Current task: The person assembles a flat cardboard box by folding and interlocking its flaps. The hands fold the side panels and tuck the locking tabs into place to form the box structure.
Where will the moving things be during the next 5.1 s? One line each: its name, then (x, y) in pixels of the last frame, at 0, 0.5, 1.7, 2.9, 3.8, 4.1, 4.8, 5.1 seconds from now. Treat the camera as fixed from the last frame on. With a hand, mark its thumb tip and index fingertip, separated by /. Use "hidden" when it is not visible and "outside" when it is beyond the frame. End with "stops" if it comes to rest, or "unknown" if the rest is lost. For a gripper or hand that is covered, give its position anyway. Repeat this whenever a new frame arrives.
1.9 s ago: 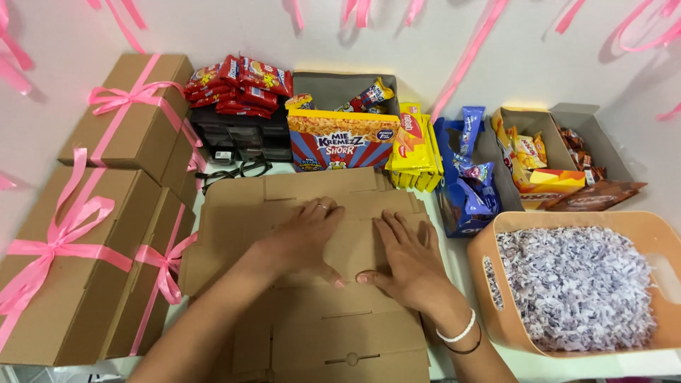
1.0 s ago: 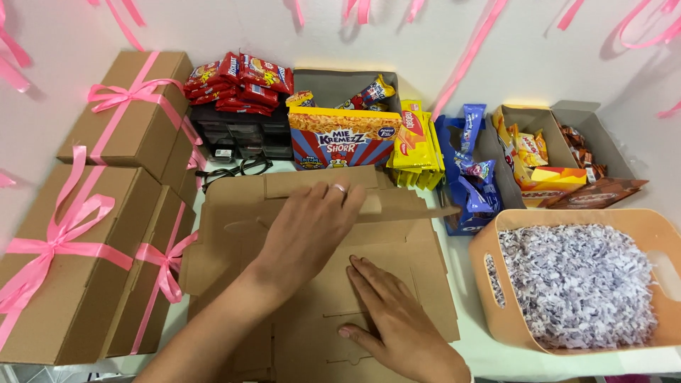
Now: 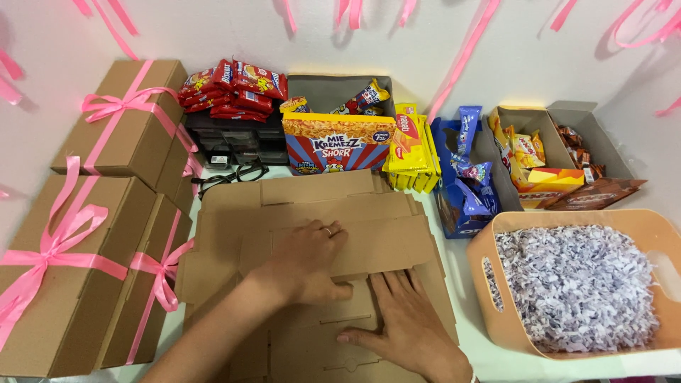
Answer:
left hand: (349, 293)/(343, 242) (336, 221)/(340, 208) (326, 279)/(313, 263) (313, 299)/(291, 275) (298, 307)/(288, 272) (294, 299)/(284, 264) (285, 305)/(277, 258) (275, 307)/(270, 261)
right hand: (337, 338)/(359, 273) (338, 335)/(360, 260) (351, 309)/(376, 278) (372, 279)/(404, 256) (385, 278)/(407, 270) (391, 274)/(410, 271) (397, 267)/(405, 266) (390, 270)/(404, 268)

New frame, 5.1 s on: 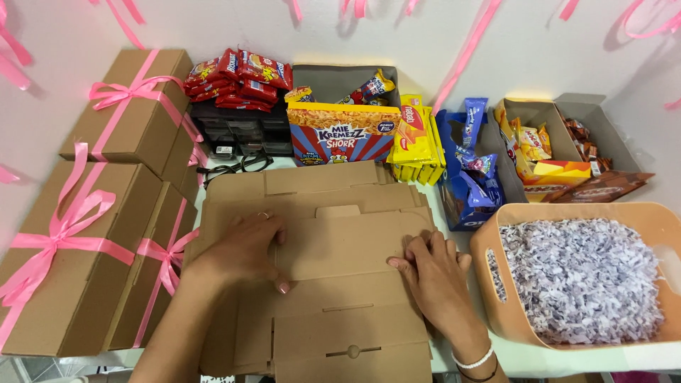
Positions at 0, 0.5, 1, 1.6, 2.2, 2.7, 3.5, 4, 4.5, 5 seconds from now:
flat brown cardboard box blank: (343, 274) (345, 272) (345, 272) (345, 272) (346, 271) (346, 267) (345, 283) (344, 283) (342, 292) (343, 292)
left hand: (280, 294)/(276, 249) (321, 288)/(305, 249) (347, 286)/(334, 250) (333, 288)/(326, 250) (334, 276)/(347, 187) (337, 186)/(323, 193) (342, 203)/(334, 165) (330, 183)/(336, 172) (331, 277)/(324, 271) (332, 242)/(339, 247)
right hand: (395, 260)/(409, 260) (385, 261)/(404, 260) (366, 266)/(396, 257) (364, 263)/(394, 253) (362, 300)/(388, 302) (362, 301)/(387, 300) (354, 320)/(364, 250) (344, 303)/(358, 243) (345, 307)/(372, 289) (344, 306)/(360, 255)

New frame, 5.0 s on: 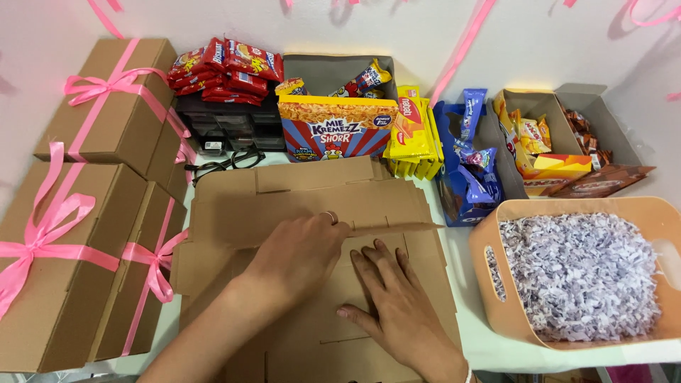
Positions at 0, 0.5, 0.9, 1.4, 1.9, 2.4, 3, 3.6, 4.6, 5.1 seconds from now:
flat brown cardboard box blank: (337, 296) (339, 298) (338, 296) (338, 290) (342, 292) (342, 293) (312, 310) (322, 272) (337, 261) (338, 258)
left hand: (325, 244)/(332, 248) (334, 297)/(332, 300) (322, 236)/(331, 239) (313, 207)/(312, 192) (286, 241)/(265, 222) (278, 262)/(265, 239) (287, 238)/(313, 241) (260, 215)/(271, 208) (261, 159)/(241, 132) (245, 188)/(223, 173)
right hand: (339, 310)/(355, 256) (343, 315)/(357, 293) (341, 314)/(358, 265) (362, 305)/(363, 265) (414, 298)/(448, 262) (446, 290)/(440, 269) outside/(260, 307) (409, 262)/(430, 229) (403, 254)/(432, 222) (410, 228)/(433, 223)

